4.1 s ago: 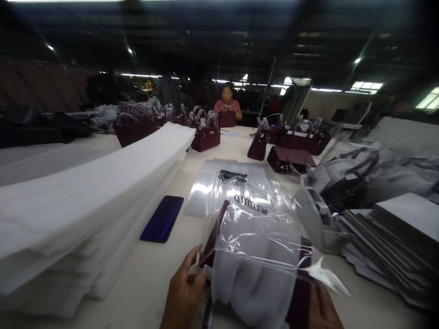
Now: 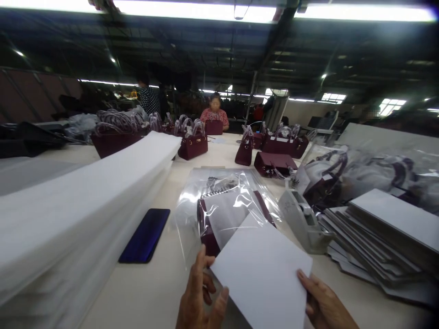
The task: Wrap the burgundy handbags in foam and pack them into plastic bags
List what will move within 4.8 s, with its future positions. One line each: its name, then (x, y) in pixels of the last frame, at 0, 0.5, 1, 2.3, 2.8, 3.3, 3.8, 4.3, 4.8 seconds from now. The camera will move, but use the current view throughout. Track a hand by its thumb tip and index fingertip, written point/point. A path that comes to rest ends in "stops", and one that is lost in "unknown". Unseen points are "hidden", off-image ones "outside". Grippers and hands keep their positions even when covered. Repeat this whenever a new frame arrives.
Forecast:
white cardboard sheet: (264, 272) (240, 217) (238, 208) (249, 207) stops
white cardboard sheet: (399, 216) (399, 216) (399, 216) (399, 216) (399, 216) (417, 228) (401, 220) (399, 221) (404, 218)
left hand: (216, 285)/(199, 249) (226, 251)/(231, 228) (241, 234)/(249, 219) unknown
right hand: (301, 277)/(295, 279) (264, 230)/(263, 233) (390, 228)/(396, 219) (374, 214)/(365, 203) (362, 215)/(351, 196) outside outside outside outside

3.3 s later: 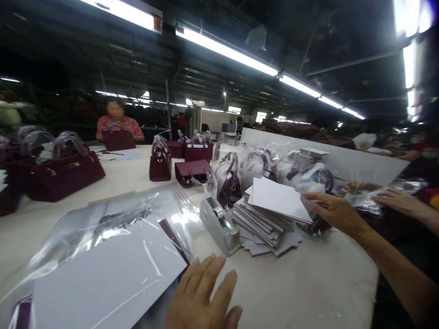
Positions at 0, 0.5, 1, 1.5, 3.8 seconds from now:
foam-wrapped burgundy handbag: (171, 251) (171, 251) (171, 251) (171, 251) outside
white cardboard sheet: (106, 279) (106, 279) (106, 279) (106, 279) (111, 306)
white cardboard sheet: (280, 199) (271, 198) (270, 199) (270, 197) hidden
left hand: (230, 300)/(234, 278) (272, 213)/(271, 201) (274, 208)/(276, 204) (274, 203)/(276, 205) outside
right hand: (305, 204)/(301, 198) (314, 218)/(304, 212) (313, 214)/(306, 208) (314, 205)/(307, 204) unknown

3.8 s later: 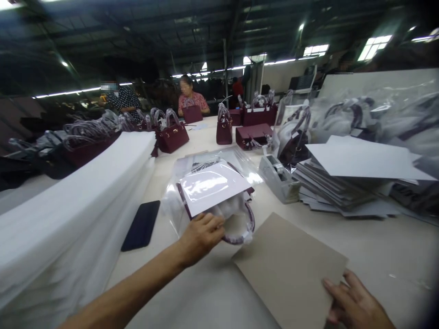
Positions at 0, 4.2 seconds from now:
foam-wrapped burgundy handbag: (221, 205) (235, 218)
clear printed plastic bag: (209, 175) (244, 240)
white cardboard sheet: (214, 186) (247, 248)
left hand: (221, 232)/(220, 234) (118, 198)/(127, 201)

